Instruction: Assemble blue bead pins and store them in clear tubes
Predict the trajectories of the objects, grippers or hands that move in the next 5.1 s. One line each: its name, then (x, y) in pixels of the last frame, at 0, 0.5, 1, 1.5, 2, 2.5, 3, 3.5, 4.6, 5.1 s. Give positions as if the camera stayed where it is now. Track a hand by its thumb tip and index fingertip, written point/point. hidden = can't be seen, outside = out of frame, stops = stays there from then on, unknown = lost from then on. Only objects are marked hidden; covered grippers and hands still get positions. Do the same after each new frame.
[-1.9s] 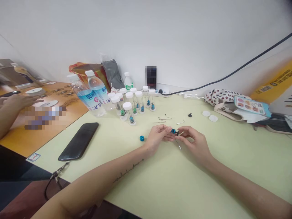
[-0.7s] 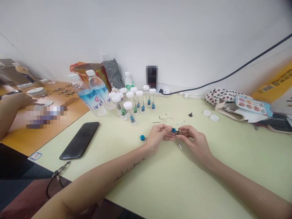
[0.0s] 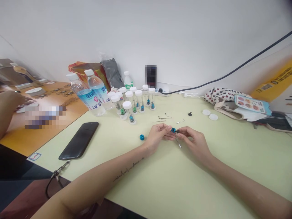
right hand: (180, 134)/(177, 133) (180, 134)/(177, 133) (187, 132)/(178, 130) (186, 131)/(178, 128) (183, 132)/(178, 129) (182, 134)/(177, 129) (179, 135)/(178, 132) (179, 134)/(177, 130) (188, 133)/(178, 129) (180, 136)/(177, 130)

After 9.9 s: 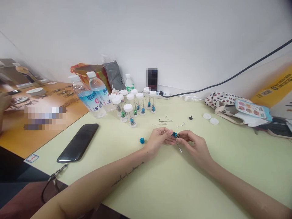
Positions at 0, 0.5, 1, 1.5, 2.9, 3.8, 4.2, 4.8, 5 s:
right hand: (180, 138)/(178, 136) (179, 140)/(178, 135) (179, 139)/(178, 138) (179, 138)/(178, 134) (181, 137)/(179, 139) (186, 135)/(177, 135) (188, 136)/(179, 131) (188, 139)/(178, 131) (187, 140)/(177, 132)

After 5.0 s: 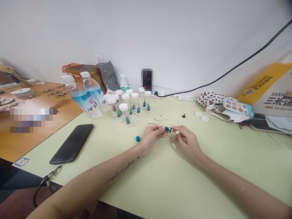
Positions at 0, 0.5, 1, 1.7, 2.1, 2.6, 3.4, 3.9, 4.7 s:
right hand: (180, 136)/(170, 130) (178, 137)/(170, 132) (177, 138)/(171, 138) (179, 137)/(171, 130) stops

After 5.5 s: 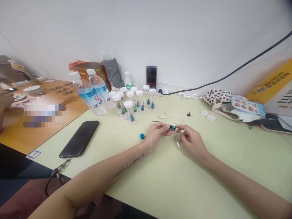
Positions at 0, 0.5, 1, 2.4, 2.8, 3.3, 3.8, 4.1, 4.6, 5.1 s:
blue metallic bead piece: (172, 128) (173, 128) (173, 128) (173, 128) (173, 128) (173, 128) (173, 127) (173, 127) (176, 133) (177, 132)
left hand: (170, 126)/(171, 128) (169, 126)/(171, 128) (170, 126)/(171, 128) (170, 126)/(171, 128) (170, 126)/(171, 128) (170, 126)/(171, 128) (170, 126)/(171, 128) (170, 126)/(171, 128) (174, 129)/(174, 133) (176, 131)/(176, 132)
right hand: (184, 135)/(175, 129) (183, 135)/(175, 129) (183, 134)/(175, 128) (184, 135)/(176, 129) (184, 135)/(176, 129) (183, 135)/(175, 129) (184, 135)/(176, 128) (184, 135)/(175, 129) (176, 137)/(177, 136) (178, 136)/(176, 139)

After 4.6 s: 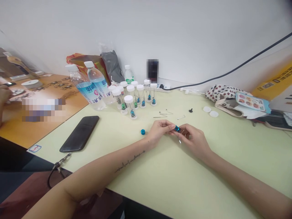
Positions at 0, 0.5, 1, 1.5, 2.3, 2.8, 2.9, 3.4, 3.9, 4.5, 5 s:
blue metallic bead piece: (177, 129) (179, 129) (172, 122) (173, 129) stops
silver hex key: (179, 140) (179, 140) (179, 140) (179, 140) (188, 141) (193, 142) stops
long thin metal pin: (159, 117) (159, 117) (159, 117) (159, 117) (159, 117) (165, 115) (167, 115) (177, 118) (173, 119) (173, 120) (175, 121)
left hand: (175, 125)/(176, 129) (178, 127)/(178, 129) (174, 124)/(174, 124) (173, 131)/(174, 129) (155, 114)/(156, 115) (156, 121)/(160, 120) (158, 120)/(161, 120) (178, 124)/(176, 124) (175, 125)/(174, 126) (173, 125)/(174, 127) (172, 126)/(174, 128)
right hand: (178, 133)/(178, 132) (180, 132)/(178, 135) (183, 128)/(177, 125) (189, 124)/(183, 121) (184, 138)/(182, 141) (195, 141)/(195, 147) (194, 142)/(193, 147) (192, 138)/(189, 141) (192, 137)/(190, 139) (192, 137)/(190, 138) (191, 136)/(191, 134)

